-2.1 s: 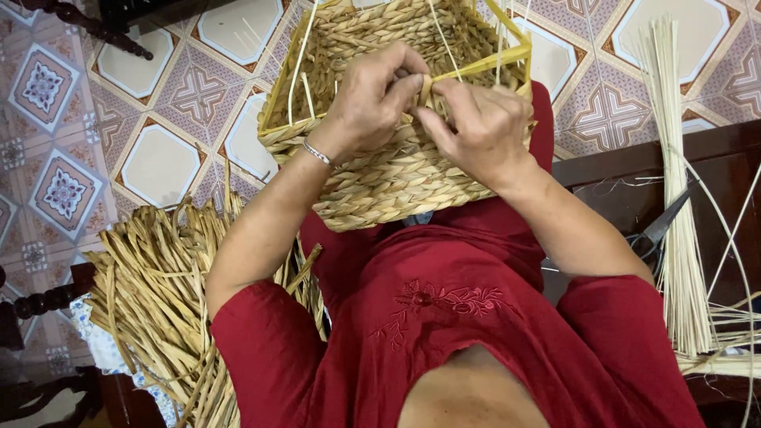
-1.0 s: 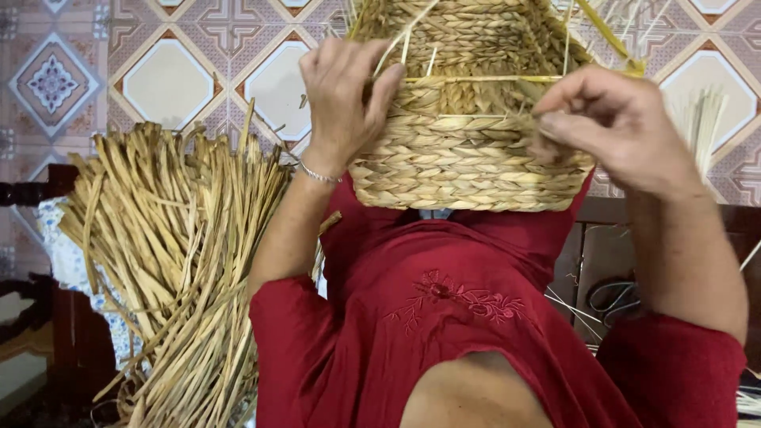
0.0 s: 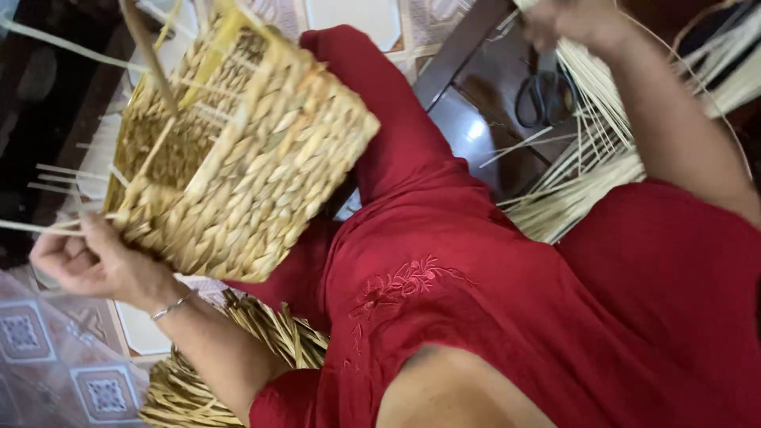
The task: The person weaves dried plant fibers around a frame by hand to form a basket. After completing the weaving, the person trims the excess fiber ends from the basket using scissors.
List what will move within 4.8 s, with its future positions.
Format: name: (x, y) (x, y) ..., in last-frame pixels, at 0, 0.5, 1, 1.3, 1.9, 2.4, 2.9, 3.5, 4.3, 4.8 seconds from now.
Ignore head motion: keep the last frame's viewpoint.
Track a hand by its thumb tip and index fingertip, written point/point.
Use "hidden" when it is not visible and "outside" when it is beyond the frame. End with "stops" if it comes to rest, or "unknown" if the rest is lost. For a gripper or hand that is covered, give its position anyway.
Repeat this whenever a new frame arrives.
woven fiber basket: (232, 149) (246, 136) (179, 137) (160, 173) (185, 170) (195, 169) (188, 180) (182, 185) (146, 242) (138, 241)
black-handled scissors: (546, 77) (542, 53) (552, 8) (315, 66) (233, 64) (264, 49) (228, 96) (249, 27) (181, 157) (196, 157)
left hand: (87, 215)/(70, 223) (91, 210)/(75, 215) (37, 147)/(39, 147) (60, 172)/(62, 171) (94, 109)/(90, 116) (112, 125)/(109, 130) (120, 131)/(111, 139) (50, 144)/(76, 157) (141, 256)/(120, 268) (132, 272)/(117, 282)
right hand: (531, 17)/(531, 17) (536, 89)/(558, 63) (556, 24)/(540, 13) (362, 110)/(319, 14) (288, 98)/(223, 17) (323, 86)/(259, 4) (287, 137)/(219, 51) (309, 88)/(276, 22) (206, 156)/(131, 142) (237, 165)/(156, 134)

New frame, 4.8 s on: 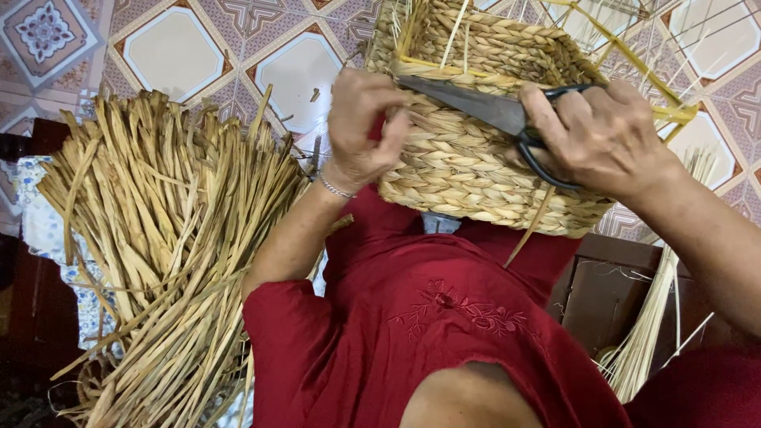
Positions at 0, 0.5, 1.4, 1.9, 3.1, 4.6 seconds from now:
woven fiber basket: (499, 119) (498, 122) (496, 127) (503, 117) (440, 84) (449, 106)
black-handled scissors: (517, 119) (578, 118) (560, 108) (489, 54) (535, 125) (524, 93)
right hand: (519, 150)/(534, 87) (580, 168)/(609, 100) (551, 154)/(582, 119) (511, 85)/(519, 34) (511, 159)/(531, 137) (506, 131)/(542, 84)

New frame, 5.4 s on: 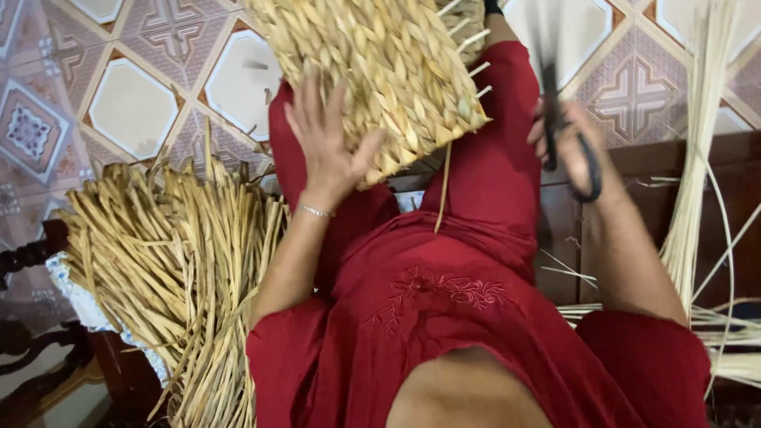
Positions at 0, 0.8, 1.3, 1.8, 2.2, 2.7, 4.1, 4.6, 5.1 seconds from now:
woven fiber basket: (375, 71) (376, 67) (378, 67) (373, 63) (371, 62) (373, 63) (371, 57) (372, 51) (368, 47)
black-handled scissors: (552, 101) (499, 118) (506, 114) (496, 92) (492, 92) (485, 67) (474, 38) (476, 22) outside
left hand: (368, 119)/(329, 75) (397, 140)/(362, 90) (396, 142)/(362, 93) (396, 142)/(363, 93) (396, 144)/(363, 96) (397, 145)/(363, 98) (402, 149)/(367, 104) stops
right hand: (560, 123)/(540, 107) (496, 138)/(498, 133) (505, 139)/(504, 113) (486, 111)/(495, 99) (487, 110)/(492, 100) (481, 80)/(481, 81) (469, 49)/(469, 54) (475, 27)/(468, 44) outside/(461, 21)

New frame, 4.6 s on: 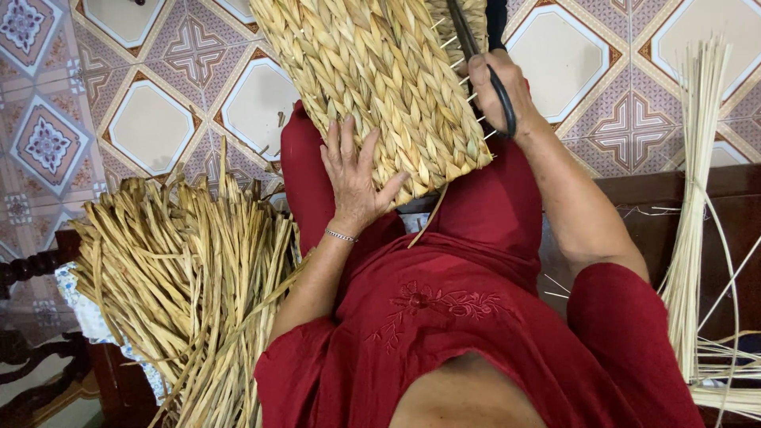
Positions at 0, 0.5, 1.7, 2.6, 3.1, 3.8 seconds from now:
woven fiber basket: (380, 83) (378, 80) (368, 65) (362, 57) (363, 54) (375, 70)
black-handled scissors: (478, 59) (463, 27) outside outside outside outside
left hand: (407, 175)/(375, 130) (410, 177)/(378, 131) (410, 178)/(379, 132) (411, 178)/(379, 132) (411, 179)/(380, 134) (377, 109)/(357, 79)
right hand: (476, 65)/(470, 78) (467, 33)/(464, 58) outside/(442, 11) outside outside outside

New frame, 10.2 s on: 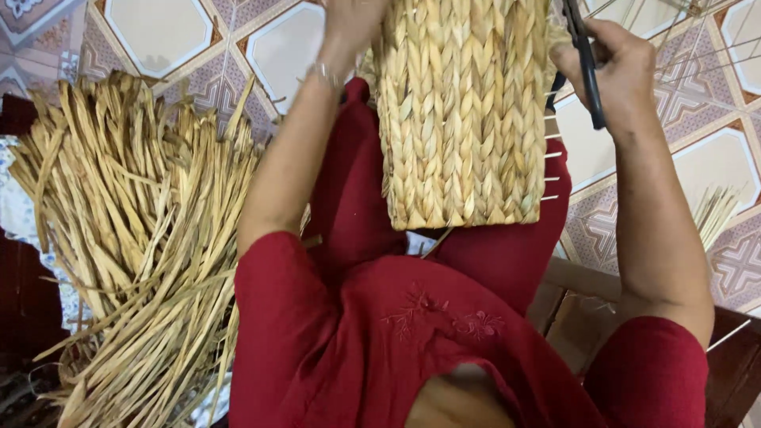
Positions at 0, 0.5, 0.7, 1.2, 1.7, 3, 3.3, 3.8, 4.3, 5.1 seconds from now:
woven fiber basket: (464, 101) (445, 103) (399, 94) (376, 91) (387, 94) (470, 107) stops
black-handled scissors: (580, 42) (595, 102) (581, 106) (518, 98) (544, 104) (492, 108) (428, 110) (419, 114) stops
left hand: (395, 11)/(377, 1) (365, 9)/(354, 5) (327, 18)/outside (273, 34)/(278, 32) (272, 42)/(276, 33) (378, 41)/(367, 28) (377, 53)/(371, 33) (354, 44)/(374, 48) (357, 47)/(373, 46) (360, 43)/(378, 49)
right hand: (562, 47)/(577, 27) (583, 72)/(589, 83) (559, 91)/(565, 90) (505, 99)/(520, 100) (538, 91)/(546, 83) (499, 105)/(491, 113) (426, 112)/(425, 114) (412, 132)/(417, 100) (411, 131)/(419, 109) (406, 121)/(405, 119)

